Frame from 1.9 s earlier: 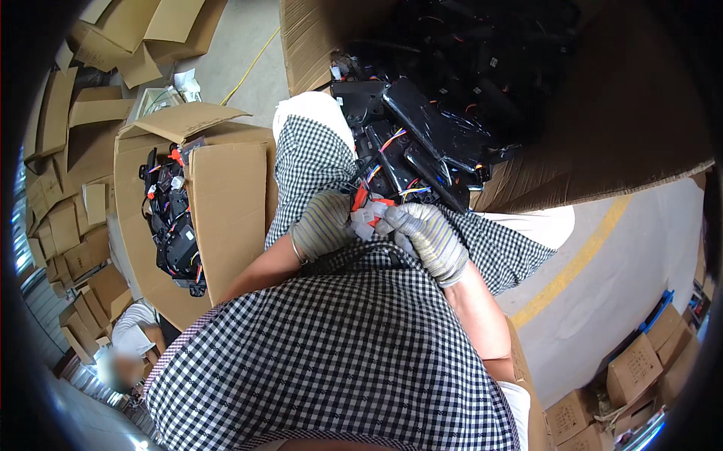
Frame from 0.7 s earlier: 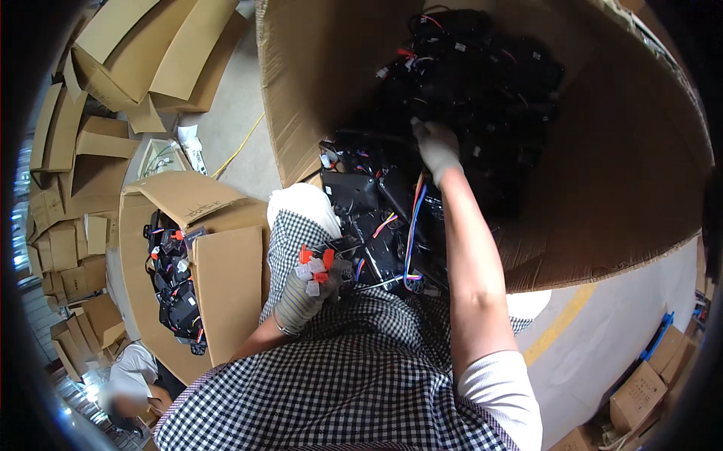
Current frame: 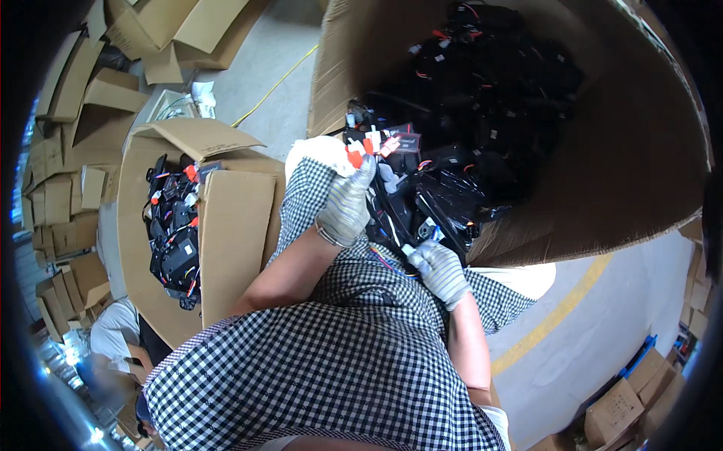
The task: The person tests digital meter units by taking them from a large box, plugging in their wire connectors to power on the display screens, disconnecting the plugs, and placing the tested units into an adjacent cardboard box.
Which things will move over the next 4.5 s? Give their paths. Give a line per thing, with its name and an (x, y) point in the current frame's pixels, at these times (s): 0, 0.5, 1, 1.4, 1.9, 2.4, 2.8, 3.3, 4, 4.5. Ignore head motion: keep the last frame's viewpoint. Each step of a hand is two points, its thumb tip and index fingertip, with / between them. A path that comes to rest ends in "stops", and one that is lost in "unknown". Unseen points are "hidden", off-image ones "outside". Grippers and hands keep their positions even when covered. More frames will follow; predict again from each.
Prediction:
multicolored test cable with white plug: (392, 263) (404, 275) (392, 286) (390, 283) (383, 269) (476, 231) (461, 191) (486, 172) (423, 225) (398, 237)
bunch of black meters with red and white connectors: (407, 209) (415, 207) (410, 213) (409, 215) (404, 217) (413, 219) (422, 217) (417, 218) (388, 200) (405, 203)
left hand: (374, 160)/(386, 162) (378, 238)/(380, 226) (377, 227)/(388, 220) (360, 248)/(364, 239) (331, 270)/(331, 262) (337, 243)/(337, 238) (352, 230)/(349, 224) (369, 237)/(371, 229) (367, 187)/(386, 177) (377, 175)/(385, 168)
right hand: (415, 260)/(413, 259) (433, 226)/(413, 243) (431, 250)/(407, 245) (410, 259)/(394, 267) (375, 259)/(372, 277) (517, 186)/(499, 189) (534, 136)/(530, 131) (564, 171)/(555, 161) (479, 219)/(467, 207) (440, 241)/(431, 233)

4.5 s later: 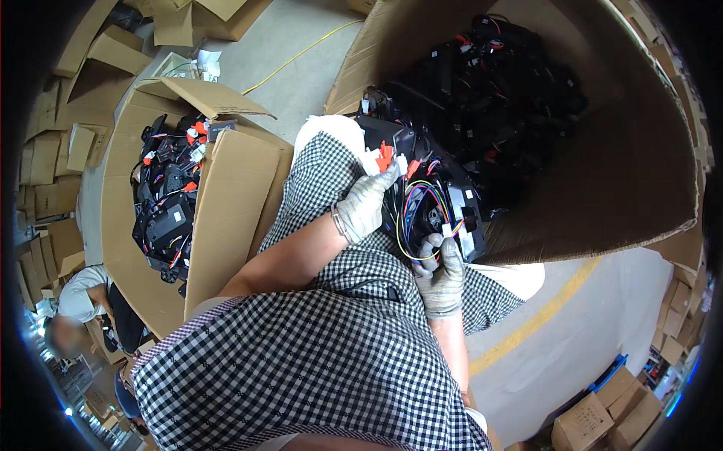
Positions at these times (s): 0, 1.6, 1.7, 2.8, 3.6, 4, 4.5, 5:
multicolored test cable with white plug: (412, 231) (383, 281) (377, 286) (539, 217) (507, 182) (370, 235) (410, 227) (453, 222)
bunch of black meters with red and white connectors: (424, 197) (419, 208) (419, 209) (427, 199) (442, 172) (435, 183) (414, 181) (405, 180)
left hand: (399, 164)/(406, 159) (361, 236)/(373, 225) (360, 236)/(372, 225) (341, 199)/(338, 189) (337, 180)/(344, 181) (366, 179)/(372, 173) (380, 143)/(383, 124) (382, 208)/(391, 184)
right hand: (456, 240)/(445, 231) (469, 200)/(478, 198) (464, 201)/(474, 199) (530, 222)/(506, 215) (504, 183)/(489, 182) (381, 250)/(384, 242) (416, 239)/(416, 234) (456, 224)/(429, 229)

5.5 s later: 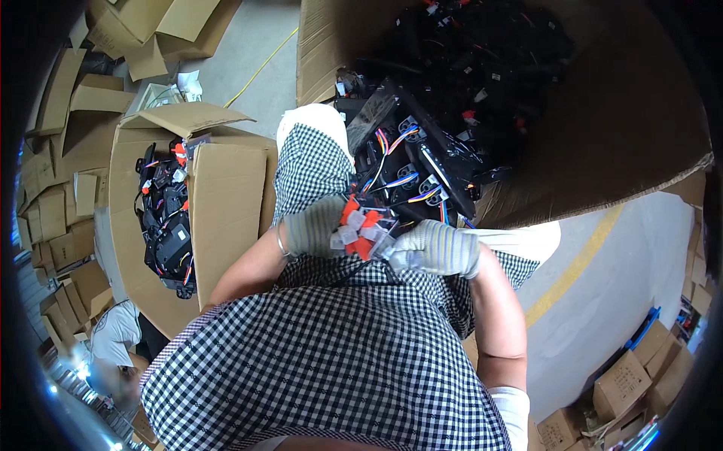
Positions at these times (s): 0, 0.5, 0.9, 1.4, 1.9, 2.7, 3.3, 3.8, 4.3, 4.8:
multicolored test cable with white plug: (392, 257) (366, 244) (396, 241) (417, 197) (430, 168) (429, 166) (443, 245) (412, 281) (443, 265) (409, 252)
bunch of black meters with red and white connectors: (407, 169) (405, 178) (402, 174) (203, 177) (139, 220) (159, 218) stops
bunch of black meters with red and white connectors: hidden hidden hidden hidden hidden hidden (450, 113) (436, 178) (417, 189) (415, 183)
left hand: (358, 236)/(358, 233) (338, 215)/(350, 240) (348, 199)/(363, 188) (136, 138)/(129, 99) (129, 226)/(115, 220) (189, 137)/(178, 109) (402, 243)/(417, 199) (421, 264)/(439, 233) (408, 265)/(421, 221) (388, 239)/(399, 196)
right hand: (398, 262)/(394, 262) (370, 250)/(369, 252) (402, 256)/(393, 249) (511, 279)/(484, 283) (488, 132)/(479, 132) (451, 117)/(450, 123) (462, 209)/(451, 202) (432, 278)/(418, 266) (457, 272)/(430, 270) (409, 255)/(408, 264)

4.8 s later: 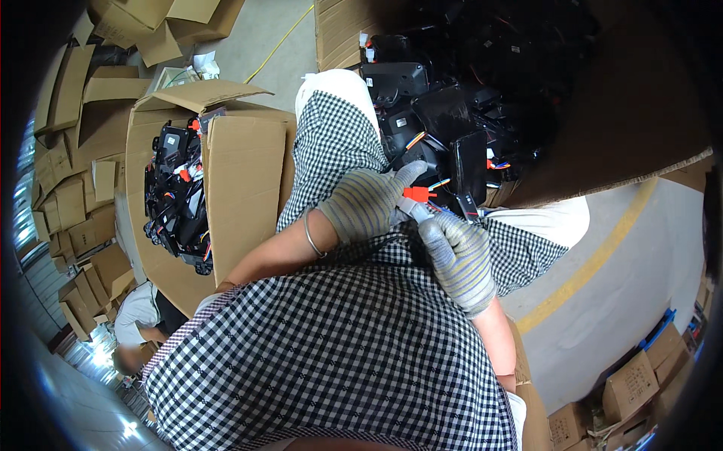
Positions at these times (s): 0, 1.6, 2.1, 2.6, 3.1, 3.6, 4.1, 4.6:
multicolored test cable with white plug: (427, 221) (460, 231) (383, 185) (432, 180) (413, 191) (418, 193) (447, 222) (409, 185)
bunch of black meters with red and white connectors: (435, 152) (437, 154) (427, 142) (433, 135) (449, 153) (455, 153) (422, 142) (307, 171)
left hand: (407, 209)/(419, 165) (395, 187)/(402, 168) (378, 148)/(395, 117) (399, 177)/(410, 141) (391, 182)/(413, 163) (395, 175)/(416, 158) (138, 109)/(167, 86) (80, 206)/(95, 183)
right hand: (427, 224)/(426, 234) (488, 235)/(486, 227) (388, 200)/(379, 191) (440, 182)/(417, 197) (418, 195)/(402, 215) (424, 197)/(402, 211) (490, 223)/(479, 233) (396, 146)/(393, 147)

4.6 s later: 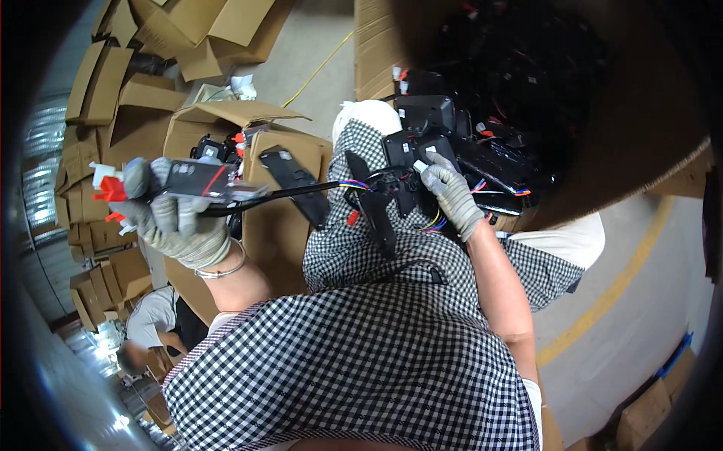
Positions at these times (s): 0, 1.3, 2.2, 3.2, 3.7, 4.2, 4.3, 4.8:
multicolored test cable with white plug: (434, 214) (451, 180) (456, 218) (431, 242) (468, 221) (470, 190) (472, 187) (491, 208)
bunch of black meters with red and white connectors: (339, 192) (398, 190) (424, 172) (448, 182) (441, 178) (451, 192) (454, 190) (454, 175)
left hand: (114, 194)/(132, 176) (415, 193)/(426, 202) (417, 191)/(421, 183) (417, 248)/(434, 215) (396, 233)/(414, 212) (375, 231)/(378, 223) (377, 229)/(377, 230) (412, 210)/(427, 180)
right hand: (422, 176)/(419, 177) (457, 139)/(460, 135) (453, 224)/(438, 226) (437, 239)/(429, 252) (493, 197)/(482, 204) (489, 125)/(483, 123) (496, 128)/(490, 131) (524, 239)/(497, 232)

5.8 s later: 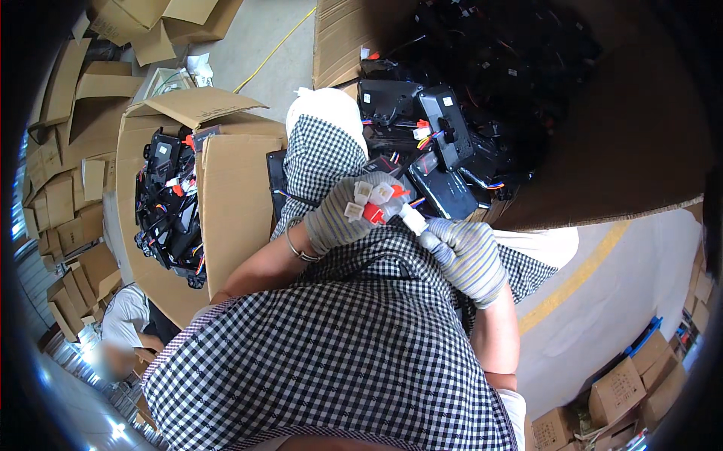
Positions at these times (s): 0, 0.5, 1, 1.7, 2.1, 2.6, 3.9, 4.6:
multicolored test cable with white plug: (425, 232) (444, 248) (449, 288) (452, 265) (439, 272) (475, 289) (447, 257) (448, 243)
bunch of black meters with red and white connectors: (407, 180) (403, 185) (407, 200) (418, 186) (415, 183) (409, 174) (419, 177) (419, 170)
left hand: (388, 205)/(393, 195) (398, 237)/(404, 223) (397, 285)/(423, 280) (424, 246)/(441, 229) (423, 240)/(435, 217) (453, 223)/(464, 219) (420, 233)/(430, 220) (415, 241)/(424, 223)
right hand: (430, 232)/(430, 230) (455, 133)/(467, 132) (511, 193)/(527, 176) (482, 217)/(484, 208) (458, 303)/(437, 277) (533, 297)/(513, 274) (449, 262)/(446, 259) (453, 242)/(448, 241)

